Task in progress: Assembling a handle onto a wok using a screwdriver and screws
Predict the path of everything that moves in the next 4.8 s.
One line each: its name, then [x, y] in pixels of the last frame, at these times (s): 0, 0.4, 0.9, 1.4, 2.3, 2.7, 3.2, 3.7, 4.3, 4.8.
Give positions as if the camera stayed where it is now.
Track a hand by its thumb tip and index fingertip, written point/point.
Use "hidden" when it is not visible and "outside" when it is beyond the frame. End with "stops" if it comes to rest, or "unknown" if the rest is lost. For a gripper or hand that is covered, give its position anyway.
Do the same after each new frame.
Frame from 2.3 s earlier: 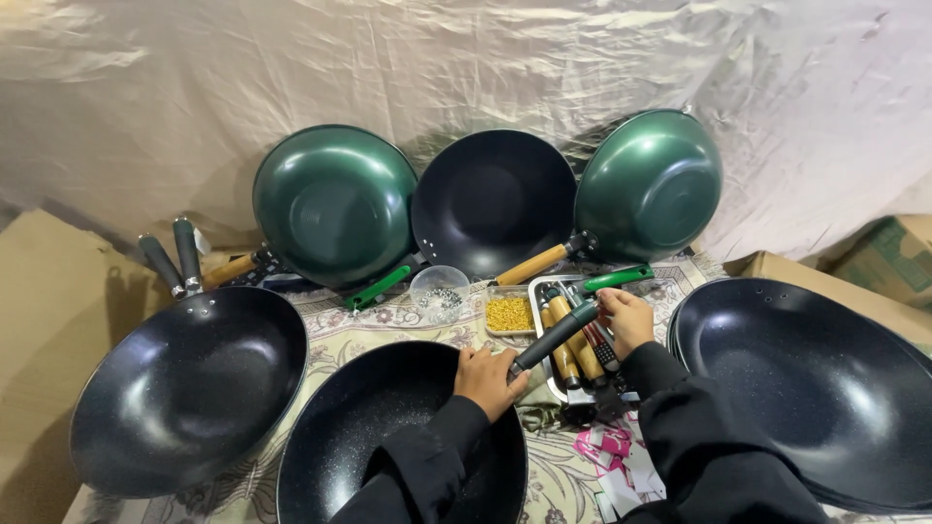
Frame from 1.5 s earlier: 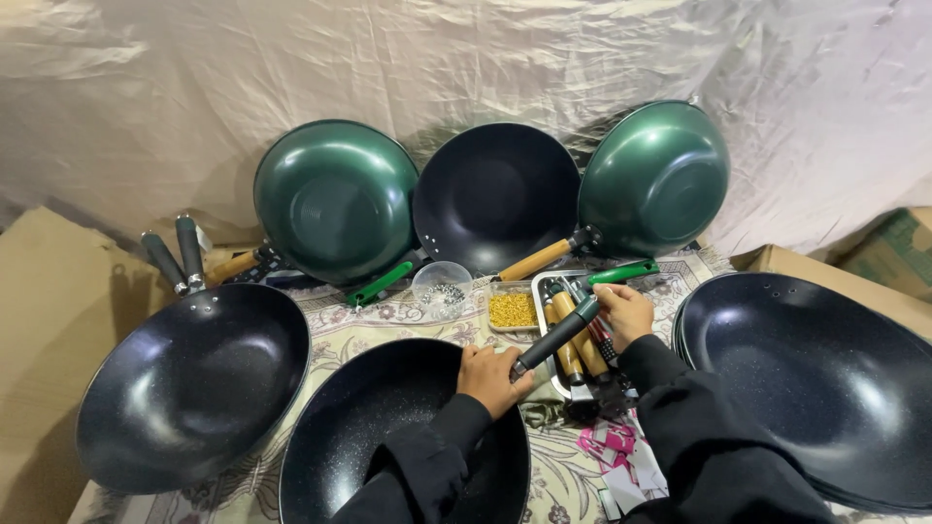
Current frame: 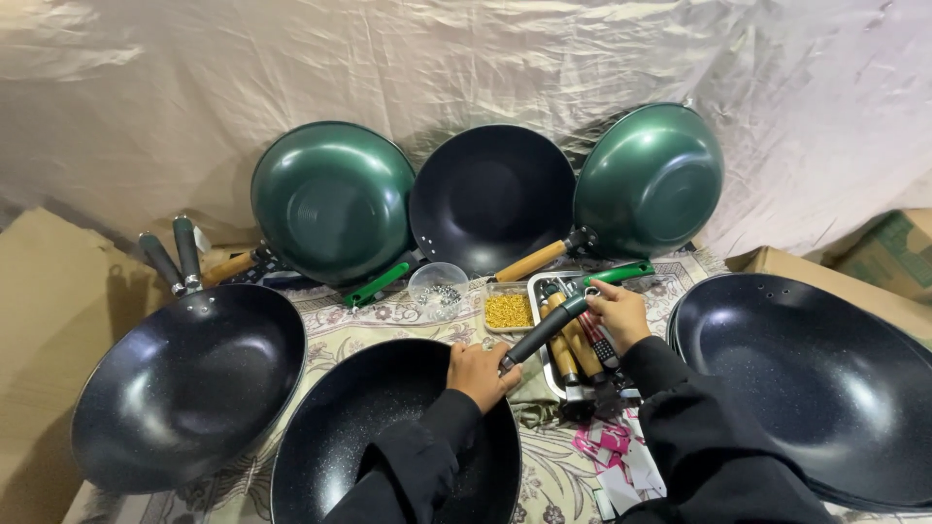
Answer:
right hand: [587, 299]/[593, 281] [593, 289]/[594, 280] [598, 282]/[597, 287] [595, 294]/[596, 283] [600, 286]/[603, 287] [608, 286]/[603, 293] [599, 287]/[595, 286] [604, 286]/[604, 288] [610, 285]/[598, 287] [597, 287]/[595, 276]

